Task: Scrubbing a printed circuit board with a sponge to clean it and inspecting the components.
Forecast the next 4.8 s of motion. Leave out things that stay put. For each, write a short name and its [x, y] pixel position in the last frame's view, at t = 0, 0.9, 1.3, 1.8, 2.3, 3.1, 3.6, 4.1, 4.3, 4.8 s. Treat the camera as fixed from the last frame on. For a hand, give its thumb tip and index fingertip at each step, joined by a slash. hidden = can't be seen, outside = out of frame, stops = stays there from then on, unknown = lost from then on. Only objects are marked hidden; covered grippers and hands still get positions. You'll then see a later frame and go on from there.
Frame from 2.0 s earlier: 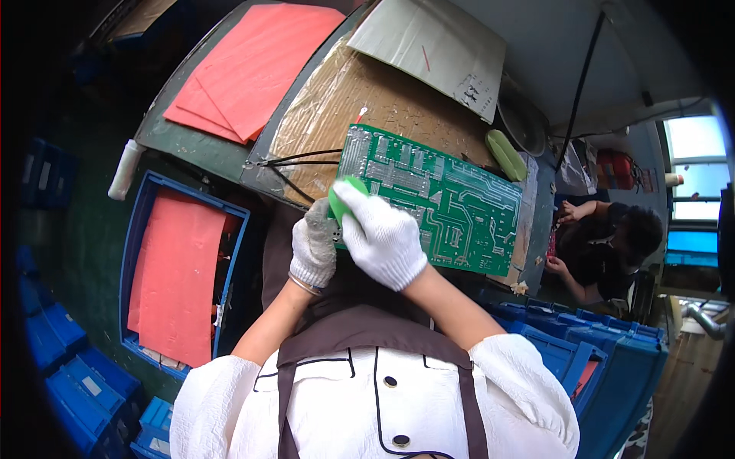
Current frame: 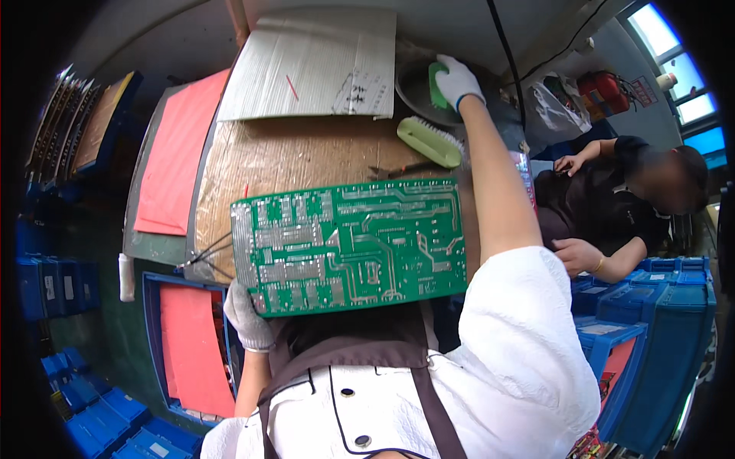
large green circuit board: [350, 247] [342, 242] [340, 243] [348, 241] [350, 239] [327, 226] [292, 239] [281, 241] stops
small bright green scrubber: [438, 85] [413, 228] [418, 223] [264, 231] [358, 213] [451, 242] [377, 269] stops
left hand: [232, 287]/[249, 283] [241, 272]/[259, 274] [244, 271]/[258, 278] [244, 275]/[260, 279] [232, 275]/[250, 281] [218, 276]/[234, 263] [199, 282]/[214, 263] [209, 281]/[215, 264] [201, 295]/[204, 275] [191, 297]/[189, 275]
right hand: [429, 76]/[428, 64] [371, 227]/[371, 204] [396, 214]/[395, 192] [273, 228]/[263, 208] [359, 219]/[359, 199] [430, 253]/[432, 231] [373, 293]/[358, 270] [372, 296]/[355, 271] [370, 298]/[353, 272] [374, 295]/[359, 274]

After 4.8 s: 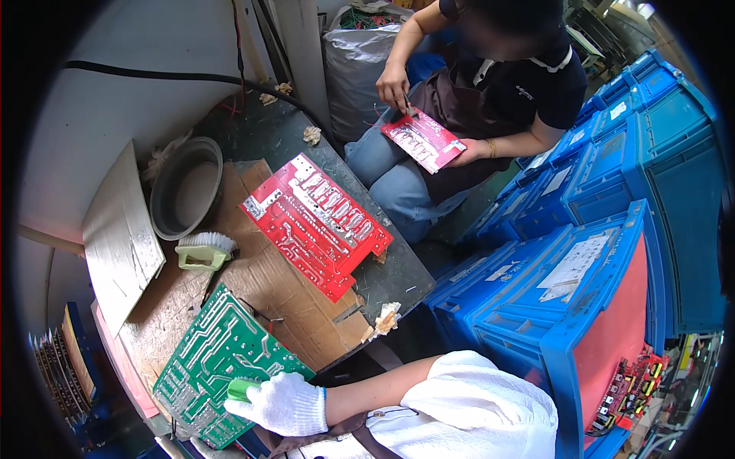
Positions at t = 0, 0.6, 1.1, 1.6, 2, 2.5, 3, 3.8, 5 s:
large green circuit board: [225, 366] [227, 356] [227, 362] [227, 364] [229, 356] [235, 339] [234, 349] [231, 364] [206, 389]
small bright green scrubber: [243, 390] [242, 385] [243, 388] [243, 390] [243, 385] [244, 367] [233, 386] [255, 414] [217, 415]
left hand: [197, 447]/[189, 431] [191, 440]/[190, 425] [198, 435]/[197, 425] [198, 438]/[197, 431] [190, 438]/[189, 422] [192, 429]/[190, 411] [195, 427]/[204, 413] [194, 423]/[207, 422] [190, 436]/[204, 407]
right hand: [253, 412]/[230, 404] [250, 408]/[227, 397] [250, 409]/[227, 399] [251, 412]/[227, 402] [249, 408]/[229, 395] [247, 387]/[227, 374] [236, 397]/[215, 386] [273, 403]/[255, 388] [211, 413]/[195, 401]

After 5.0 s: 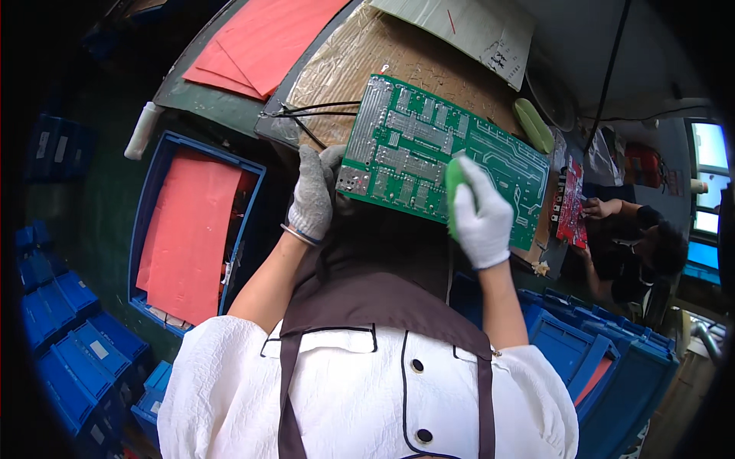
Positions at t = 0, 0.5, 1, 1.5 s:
small bright green scrubber: [458, 189] [380, 132] [386, 149] [420, 72]
left hand: [302, 145]/[358, 152] [301, 146]/[357, 151] [341, 157]/[357, 146] [341, 159]/[357, 150]
right hand: [454, 182]/[452, 156] [390, 151]/[383, 125] [395, 142]/[391, 116] [418, 79]/[414, 62]

